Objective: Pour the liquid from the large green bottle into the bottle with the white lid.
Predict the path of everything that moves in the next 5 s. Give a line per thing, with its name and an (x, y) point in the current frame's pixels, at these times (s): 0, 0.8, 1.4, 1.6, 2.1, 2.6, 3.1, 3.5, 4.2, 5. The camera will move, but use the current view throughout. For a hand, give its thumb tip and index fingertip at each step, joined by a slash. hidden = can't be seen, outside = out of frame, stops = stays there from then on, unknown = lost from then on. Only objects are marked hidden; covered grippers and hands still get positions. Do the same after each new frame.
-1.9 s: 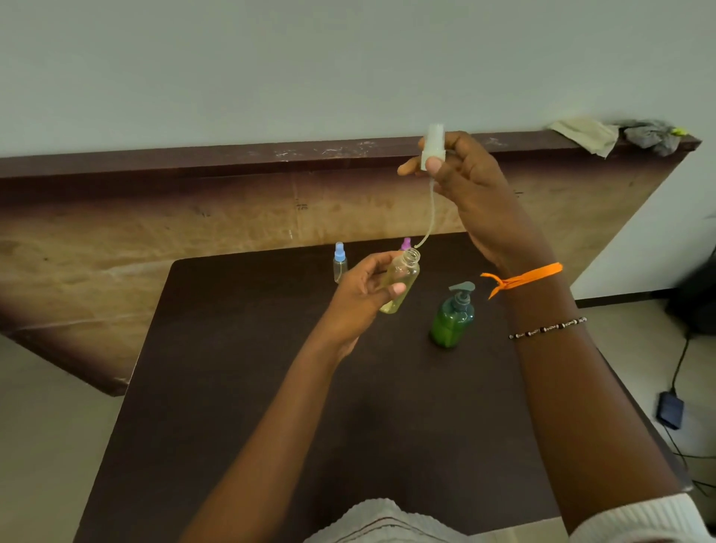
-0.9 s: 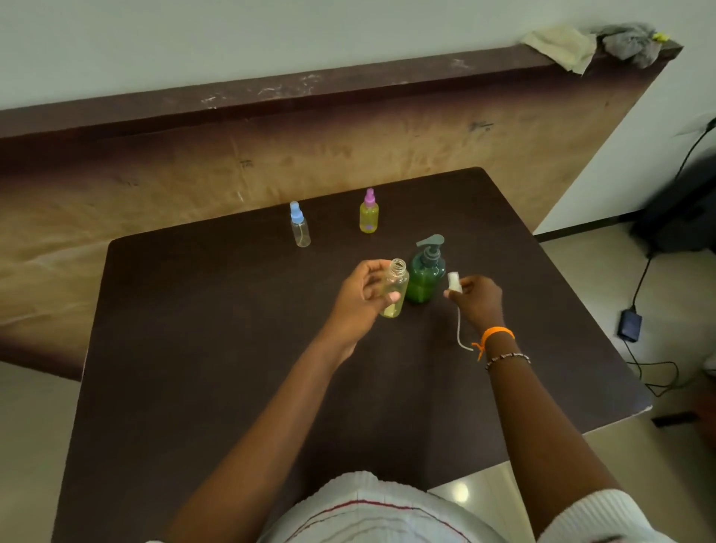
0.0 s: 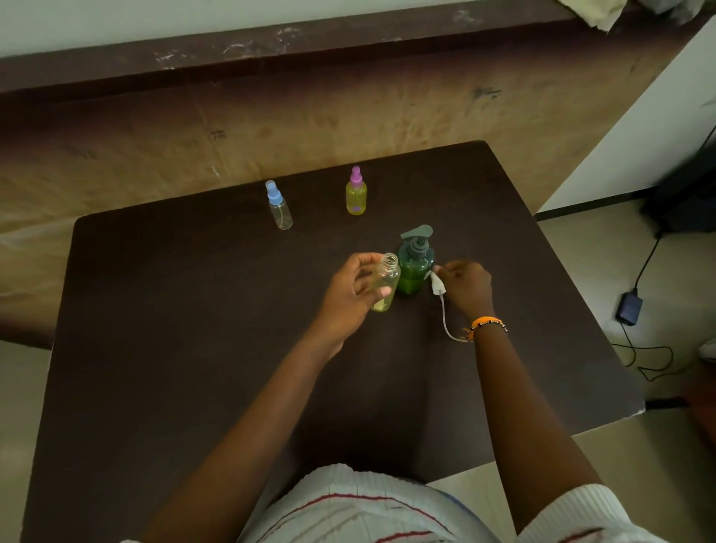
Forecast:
small clear bottle (white-lid bottle): (384, 282) (391, 250) stops
left hand: (390, 290)/(386, 259) (400, 265)/(392, 233) stops
right hand: (436, 265)/(442, 277) (404, 205)/(390, 234) (410, 201)/(398, 234) (409, 199)/(395, 236) (409, 199)/(395, 236) (409, 198)/(403, 229) (407, 194)/(401, 229) (402, 194)/(403, 229) (397, 186)/(391, 238) (396, 187)/(392, 237)

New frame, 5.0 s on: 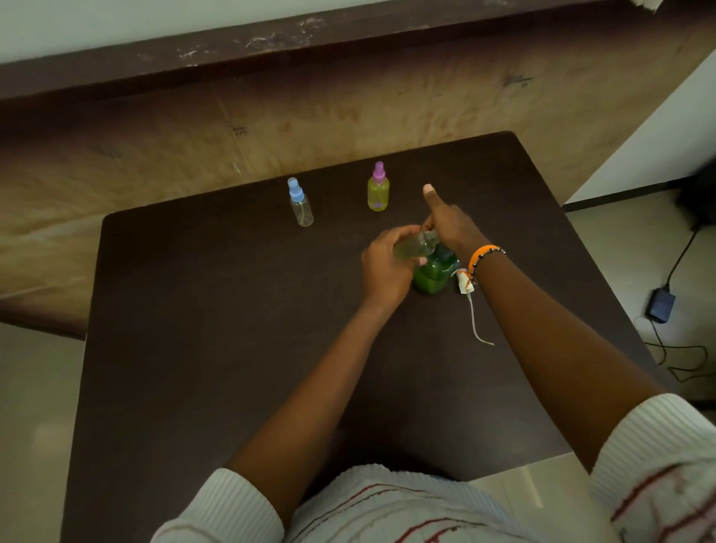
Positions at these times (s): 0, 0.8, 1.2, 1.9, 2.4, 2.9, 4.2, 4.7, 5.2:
right hand: (422, 184)/(417, 234) (429, 189)/(428, 223) (426, 190)/(427, 225) (420, 187)/(423, 225) (429, 192)/(428, 221) (430, 197)/(428, 222) (422, 194)/(426, 222) (422, 193)/(425, 220) (419, 202)/(429, 218)

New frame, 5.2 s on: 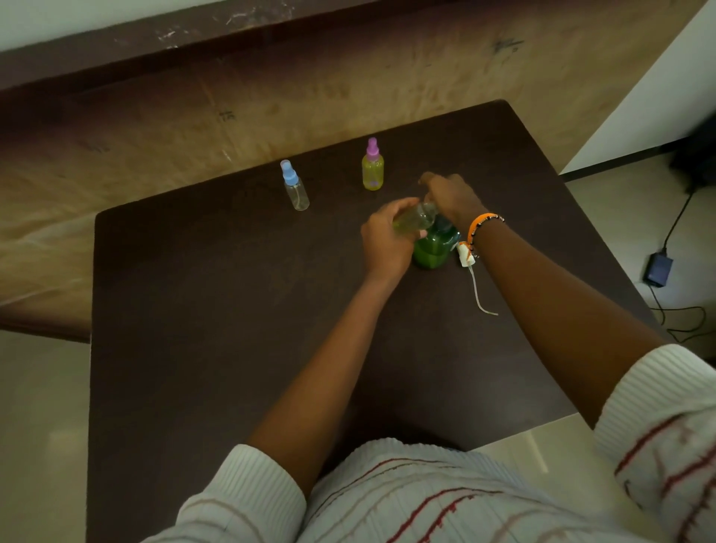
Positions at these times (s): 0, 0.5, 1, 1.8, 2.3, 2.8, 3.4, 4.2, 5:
right hand: (416, 174)/(427, 191) (414, 171)/(423, 194) (410, 166)/(425, 196) (418, 154)/(422, 197) (414, 153)/(420, 200) (422, 156)/(421, 196) (423, 156)/(425, 197) (424, 156)/(416, 202) (431, 155)/(415, 207)

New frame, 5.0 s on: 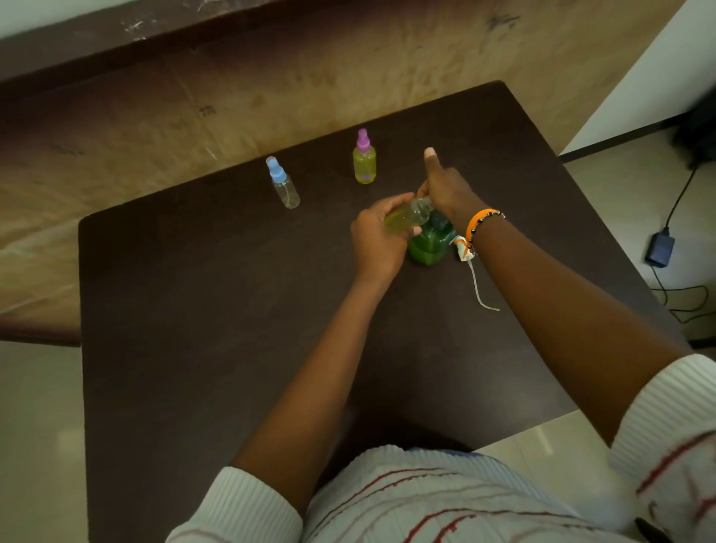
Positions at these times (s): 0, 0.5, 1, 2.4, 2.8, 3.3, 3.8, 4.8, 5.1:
right hand: (425, 145)/(410, 201) (424, 162)/(411, 197) (421, 156)/(416, 188) (429, 170)/(422, 188) (422, 167)/(416, 191) stops

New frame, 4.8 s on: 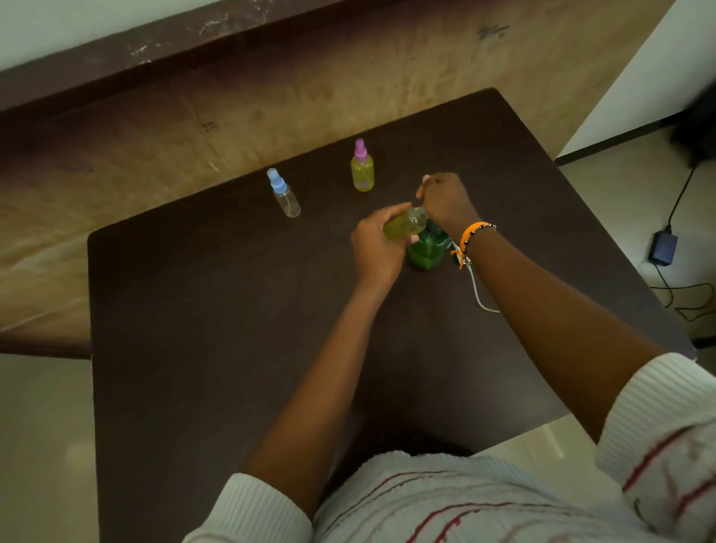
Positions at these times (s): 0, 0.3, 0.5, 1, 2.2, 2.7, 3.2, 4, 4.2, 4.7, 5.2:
right hand: (422, 174)/(413, 199) (421, 176)/(413, 197) (430, 189)/(415, 189) (431, 192)/(415, 193) (432, 195)/(423, 197) (434, 190)/(425, 192) (433, 187)/(424, 189) (434, 190)/(422, 193) (431, 188)/(419, 192) stops

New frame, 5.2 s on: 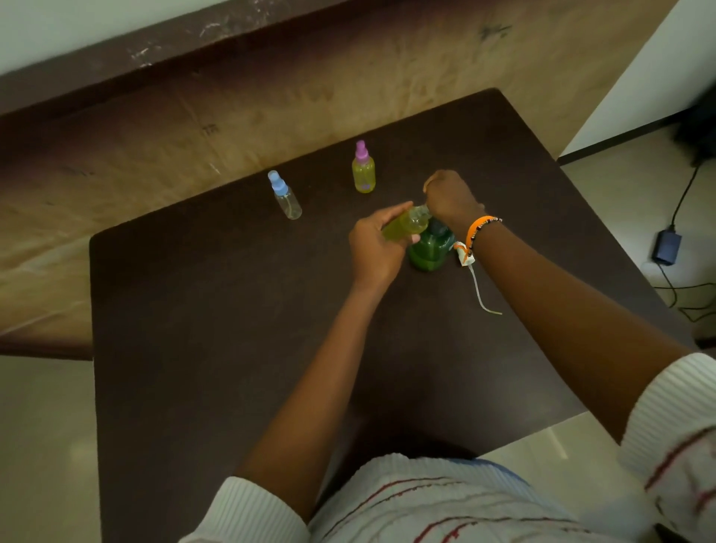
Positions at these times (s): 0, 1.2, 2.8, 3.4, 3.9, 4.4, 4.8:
right hand: (428, 191)/(417, 195) (435, 190)/(422, 195) (434, 193)/(432, 199) (433, 195)/(430, 199) (436, 187)/(431, 192) (438, 191)/(437, 196) (436, 195)/(435, 199)

